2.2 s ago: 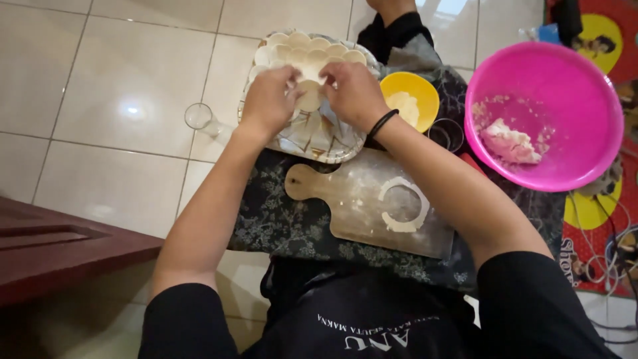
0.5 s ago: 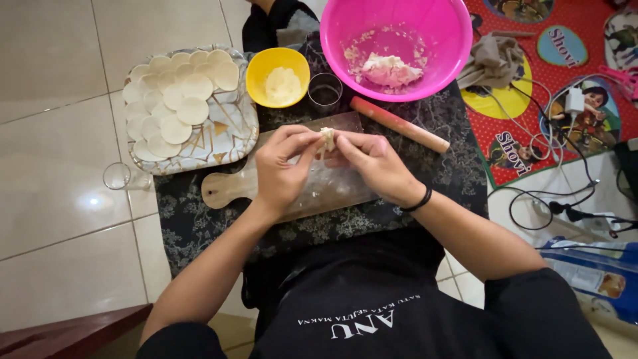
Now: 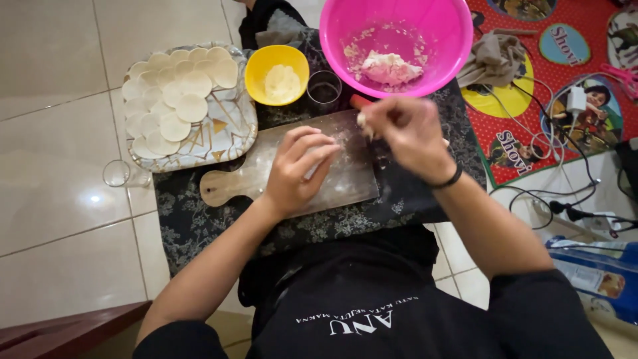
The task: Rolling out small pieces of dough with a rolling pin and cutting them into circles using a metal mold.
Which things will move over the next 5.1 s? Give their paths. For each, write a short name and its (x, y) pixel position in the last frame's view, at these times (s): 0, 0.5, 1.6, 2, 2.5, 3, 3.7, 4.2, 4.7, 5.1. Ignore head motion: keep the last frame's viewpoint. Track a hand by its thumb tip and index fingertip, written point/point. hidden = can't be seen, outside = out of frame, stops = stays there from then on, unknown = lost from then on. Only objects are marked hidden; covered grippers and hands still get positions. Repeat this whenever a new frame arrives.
small piece of dough: (365, 123) hidden (383, 85) (388, 84) (405, 72) (392, 87) (415, 61) (419, 56) (341, 177) (331, 168)
left hand: (333, 153)/(340, 146) (334, 133)/(342, 118) (373, 100)/(369, 96) (372, 99)/(368, 100) (375, 98)/(369, 98) (377, 100)/(370, 98) (380, 98)/(372, 96) (418, 94)/(424, 35) (351, 195)/(344, 171) (335, 180)/(332, 160)
right hand: (365, 117)/(361, 114) (392, 51)/(386, 33) (393, 95)/(402, 89) (402, 90)/(401, 90) (408, 80)/(403, 67) (406, 93)/(403, 85) (419, 66)/(410, 55) (422, 54)/(418, 43) (336, 184)/(335, 181) (325, 178)/(320, 165)

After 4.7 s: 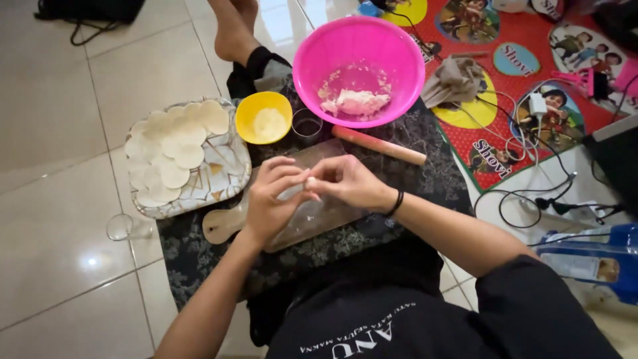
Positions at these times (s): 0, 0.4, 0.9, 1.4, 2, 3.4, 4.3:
small piece of dough: (310, 182) (300, 176) (298, 168) (307, 161) (299, 161) (305, 159) (304, 165)
left hand: (321, 196)/(310, 174) (303, 184)/(298, 167) (300, 180)/(283, 157) (306, 183)/(288, 156) (303, 178)/(286, 154) (282, 164)/(282, 155) (282, 164)/(284, 157)
right hand: (306, 189)/(306, 186) (297, 186)/(292, 176) (293, 169)/(289, 168) (300, 160)/(295, 160) (300, 154)/(291, 150) (306, 152)/(298, 153) (302, 161)/(295, 155)

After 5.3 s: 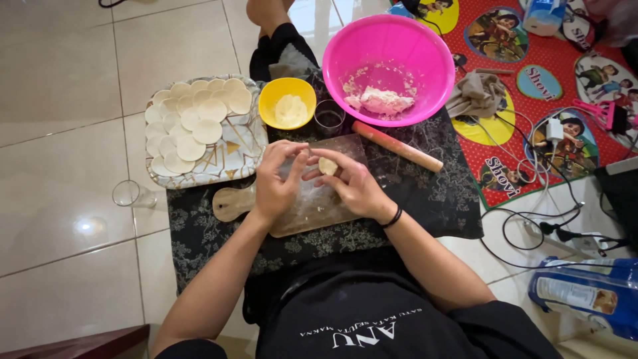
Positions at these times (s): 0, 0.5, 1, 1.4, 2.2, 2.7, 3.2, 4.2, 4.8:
small piece of dough: (327, 166) (324, 182) (328, 161) (329, 170) (329, 163) (334, 173) (336, 167) (324, 182) hidden
right hand: (324, 175)/(312, 146) (318, 180)/(310, 180) (328, 159)/(316, 146) (327, 171)/(317, 157) (320, 178)/(319, 145) (326, 170)/(319, 168) (319, 175)/(320, 167) (309, 192)/(309, 179) (320, 178)/(308, 172)

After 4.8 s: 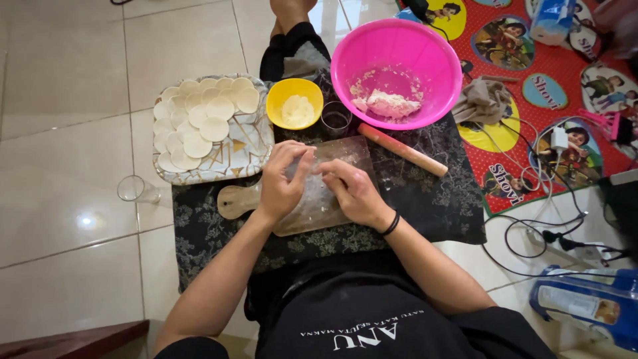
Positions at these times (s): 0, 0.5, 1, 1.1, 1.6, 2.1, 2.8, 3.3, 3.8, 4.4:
small piece of dough: hidden hidden (328, 175) (326, 173) (334, 170) (336, 160) (338, 160) (335, 165) (337, 153) (340, 165)
right hand: (324, 178)/(312, 171) (328, 173)/(312, 149) (315, 190)/(314, 167) (321, 178)/(314, 163) (331, 168)/(323, 166) (329, 172)/(328, 144) (342, 155)/(327, 155) (338, 161)/(324, 165) (339, 160)/(333, 134) (335, 164)/(328, 170)

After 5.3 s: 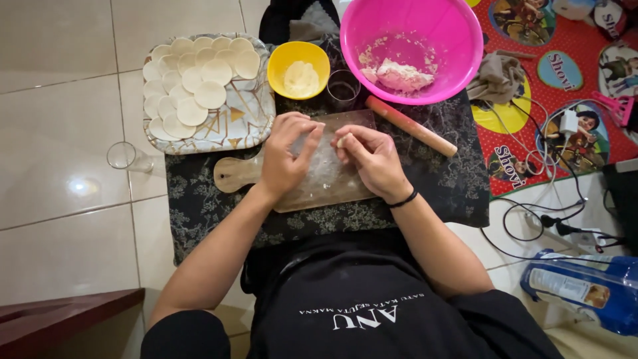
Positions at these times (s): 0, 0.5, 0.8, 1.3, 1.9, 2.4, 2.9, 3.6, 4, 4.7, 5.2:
right hand: (347, 137)/(339, 131) (345, 132)/(333, 125) (339, 141)/(333, 130) (342, 136)/(333, 130) (348, 131)/(338, 121) (344, 138)/(338, 120) (344, 136)/(337, 121) (356, 129)/(344, 109) (352, 134)/(342, 128) (347, 134)/(339, 119) (352, 130)/(338, 124)

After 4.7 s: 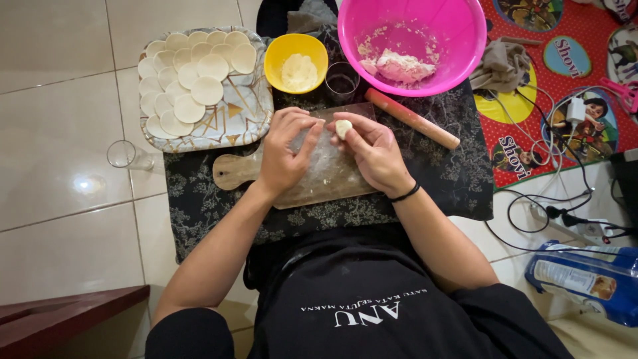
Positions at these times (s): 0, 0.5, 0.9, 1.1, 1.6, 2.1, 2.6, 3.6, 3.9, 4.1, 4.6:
small piece of dough: (343, 128) (346, 129) (348, 126) (354, 131) (357, 124) (358, 129) (356, 126) (343, 122) (346, 127) (354, 125) (347, 124)
right hand: (346, 127)/(337, 112) (351, 123)/(336, 117) (349, 125)/(338, 124) (352, 125)/(340, 133) (355, 123)/(341, 119) (373, 113)/(344, 114) (358, 121)/(349, 102) (349, 123)/(340, 101) (349, 123)/(339, 112) (356, 121)/(344, 118) (357, 119)/(345, 103)

